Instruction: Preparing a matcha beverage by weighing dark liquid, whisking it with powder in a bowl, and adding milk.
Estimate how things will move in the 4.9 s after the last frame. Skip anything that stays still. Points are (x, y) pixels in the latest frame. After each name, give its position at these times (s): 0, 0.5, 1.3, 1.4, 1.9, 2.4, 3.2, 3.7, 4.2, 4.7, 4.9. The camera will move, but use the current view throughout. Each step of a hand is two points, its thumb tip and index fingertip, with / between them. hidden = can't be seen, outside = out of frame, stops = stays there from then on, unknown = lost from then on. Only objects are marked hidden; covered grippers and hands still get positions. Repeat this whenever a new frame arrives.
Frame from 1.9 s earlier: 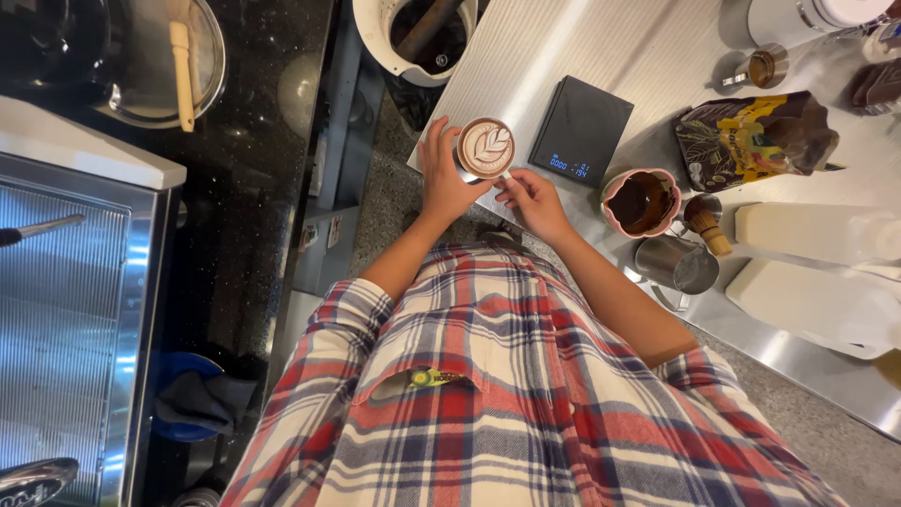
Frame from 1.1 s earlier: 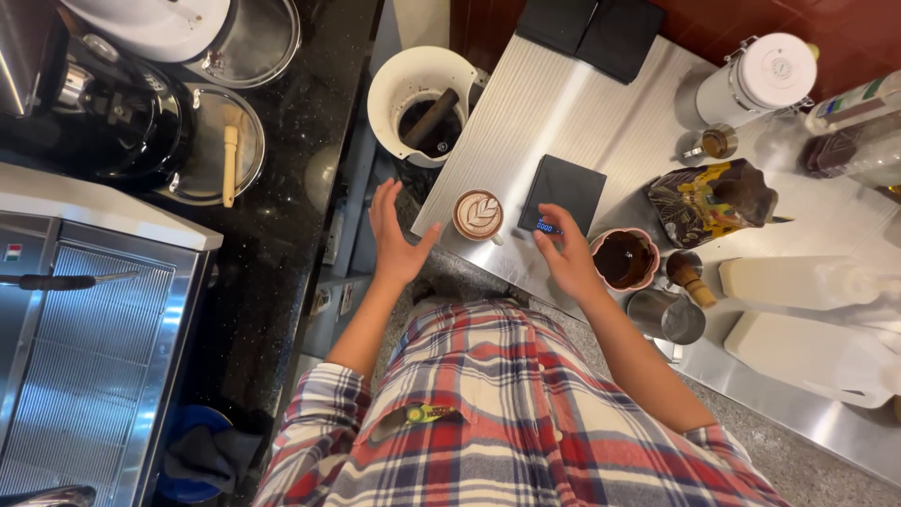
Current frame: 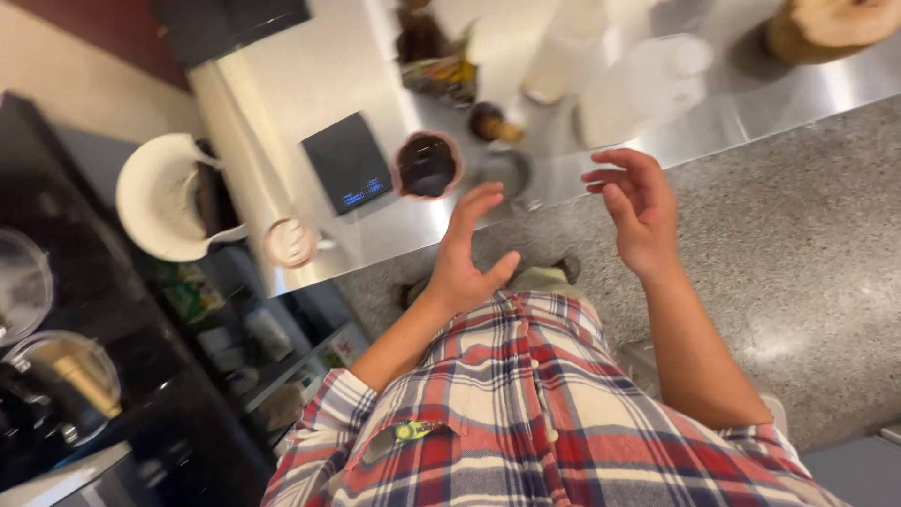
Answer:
clear drinking glass: hidden hidden hidden hidden outside outside outside (555, 198) (344, 226) (300, 214) (295, 217)
pink and green spouted bowl: (427, 165) (427, 165) (427, 165) (427, 165) (427, 165) (427, 165) (427, 165) (427, 165) (427, 165) (369, 215) (370, 213)
left hand: (514, 256)/(498, 197) (821, 142)/(817, 78) outside outside unknown
right hand: (605, 186)/(609, 156) (827, 156)/(830, 123) outside outside unknown

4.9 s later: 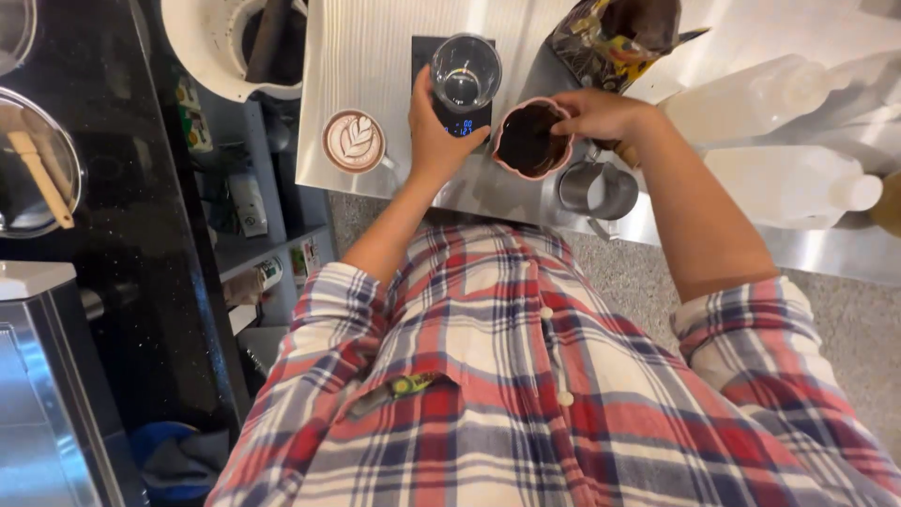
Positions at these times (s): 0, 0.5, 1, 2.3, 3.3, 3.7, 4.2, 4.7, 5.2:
clear drinking glass: (465, 75) (511, 114) stops
pink and green spouted bowl: (532, 138) (546, 140) (571, 131) (569, 81) (511, 68) (511, 77) (511, 70) (513, 60) (531, 67)
left hand: (484, 128)/(425, 68) (481, 200)/(485, 139) (473, 154)/(474, 131) (461, 60)/(477, 40) (451, 44)/(487, 36) (438, 43)/(481, 37) (429, 35)/(477, 33) (426, 24)/(483, 25) (466, 36)/(500, 32)
right hand: (552, 132)/(541, 118) (563, 111)/(551, 118) (608, 94)/(583, 86) (608, 60)/(620, 33) (522, 98)/(527, 46) (533, 111)/(530, 73) (534, 111)/(527, 70) (537, 112)/(532, 71) (557, 84)/(577, 32)

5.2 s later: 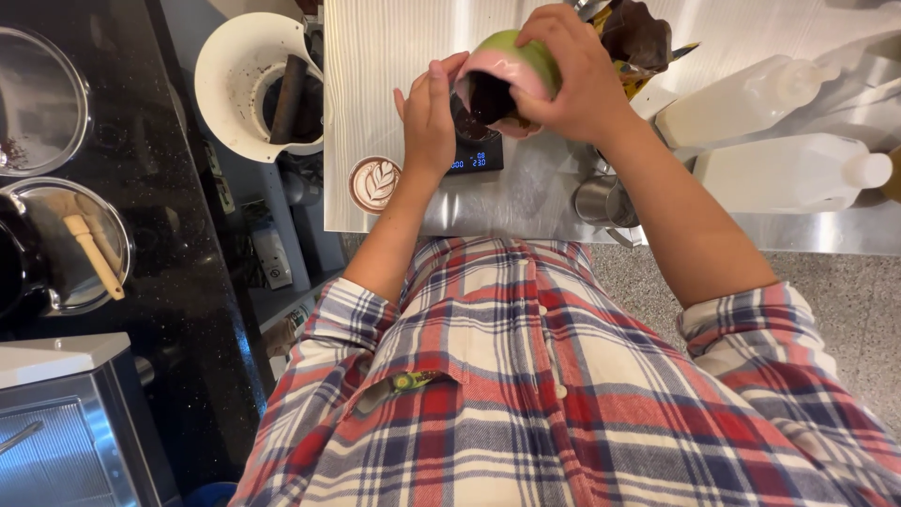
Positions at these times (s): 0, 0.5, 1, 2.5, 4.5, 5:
pink and green spouted bowl: (504, 85) (537, 78) (541, 75) (516, 75) hidden (509, 33)
left hand: (431, 67)/(465, 58) (425, 68)/(457, 53) (414, 70)/(448, 55) (373, 48)/(394, 40) (384, 48)/(401, 21) (438, 121)/(448, 113)
right hand: (523, 96)/(531, 47) (574, 35)/(566, 29) (583, 33)/(575, 24) (574, 95)/(558, 58) unknown

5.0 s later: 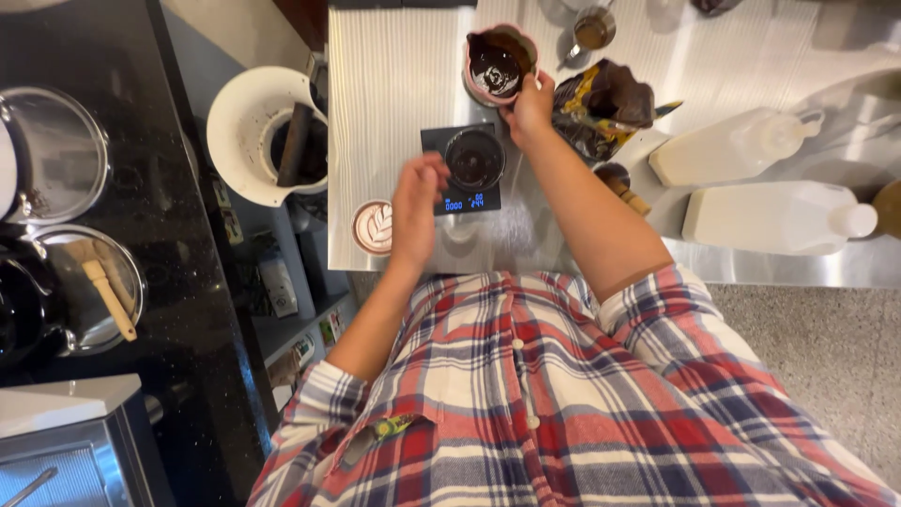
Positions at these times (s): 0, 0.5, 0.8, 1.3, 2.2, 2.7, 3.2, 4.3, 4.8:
pink and green spouted bowl: (500, 65) (499, 84) (499, 84) (499, 84) (529, 90) (549, 96) (578, 237) (601, 249) (604, 243)
steel milk pitcher: (594, 243) (594, 243) (594, 243) (594, 243) (632, 197) (679, 207) (687, 232) (682, 231) (696, 230)
left hand: (423, 174)/(434, 161) (508, 239)/(490, 187) (511, 248)/(492, 195) (571, 262)/(575, 199) (507, 105)/(503, 86) (511, 111)/(496, 79) (542, 210)/(558, 208) (585, 213)/(605, 213) (577, 211)/(591, 211)
right hand: (527, 73)/(530, 67) (615, 112)/(588, 89) (746, 234)/(716, 213) (602, 282)/(616, 258) (657, 232)/(641, 232) (745, 218)/(732, 233) (723, 215)/(744, 239) (644, 283)/(662, 287) (682, 255)/(712, 276)

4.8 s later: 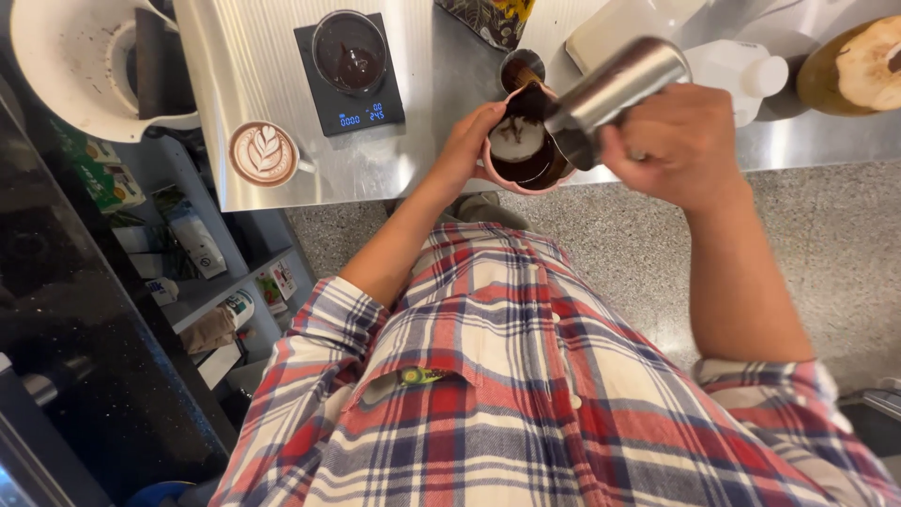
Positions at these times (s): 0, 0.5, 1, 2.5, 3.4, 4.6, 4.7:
pink and green spouted bowl: (527, 141) (502, 126) (467, 121) (493, 134) (497, 129) (487, 137) (485, 131)
steel milk pitcher: (615, 99) (604, 147) (596, 128) (611, 169) stops
bamboo matcha whisk: (524, 73) (524, 73) (524, 73) (498, 143) (496, 126) (484, 116) (509, 132)
left hand: (495, 106)/(515, 109) (454, 105)/(474, 94) (419, 110)/(440, 94) (466, 98)/(486, 109) (467, 88)/(500, 106) (454, 94)/(475, 107) (453, 93)/(473, 105)
right hand: (604, 138)/(636, 158) (660, 162)/(634, 175) (618, 164)/(621, 164) (517, 146)/(517, 147) (526, 140)/(495, 130) (498, 113)/(482, 112) (522, 118)/(512, 131)

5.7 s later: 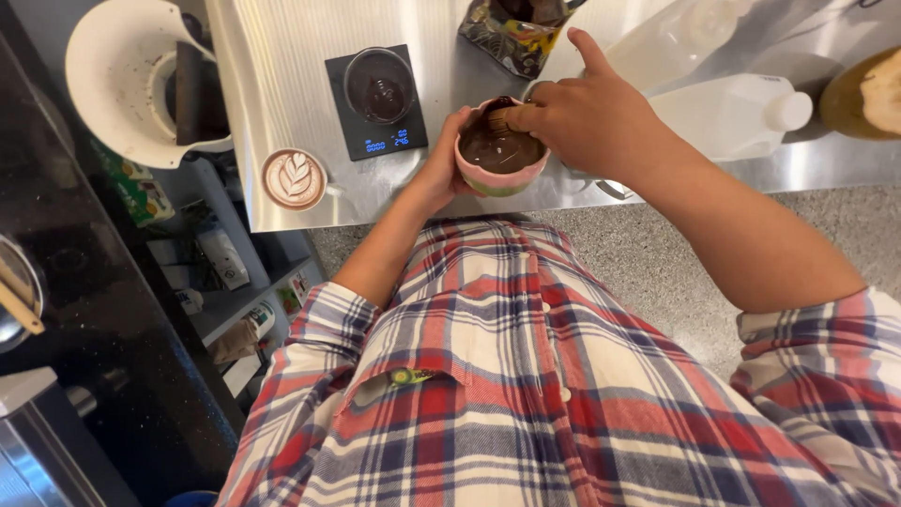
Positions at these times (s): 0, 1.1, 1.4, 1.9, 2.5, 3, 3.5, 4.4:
pink and green spouted bowl: (500, 146) (495, 131) (498, 142) (485, 138) (491, 153) (392, 141) (377, 118) (380, 111)
bamboo matcha whisk: (510, 120) (541, 134) (504, 125) (498, 143) (510, 134) (454, 111) (449, 102) (452, 97)
left hand: (462, 110)/(498, 125) (459, 116)/(471, 97) (459, 130)/(471, 102) (441, 137)/(470, 121) (445, 139)/(467, 128) (356, 87)/(387, 104) (397, 70)/(379, 118) (412, 76)/(381, 111)
right hand: (546, 125)/(511, 122) (557, 143)/(542, 117) (511, 140)/(503, 132) (511, 144)/(505, 141) (524, 146)/(506, 133) (477, 120)/(458, 91) (471, 104)/(457, 83) (458, 110)/(450, 77)

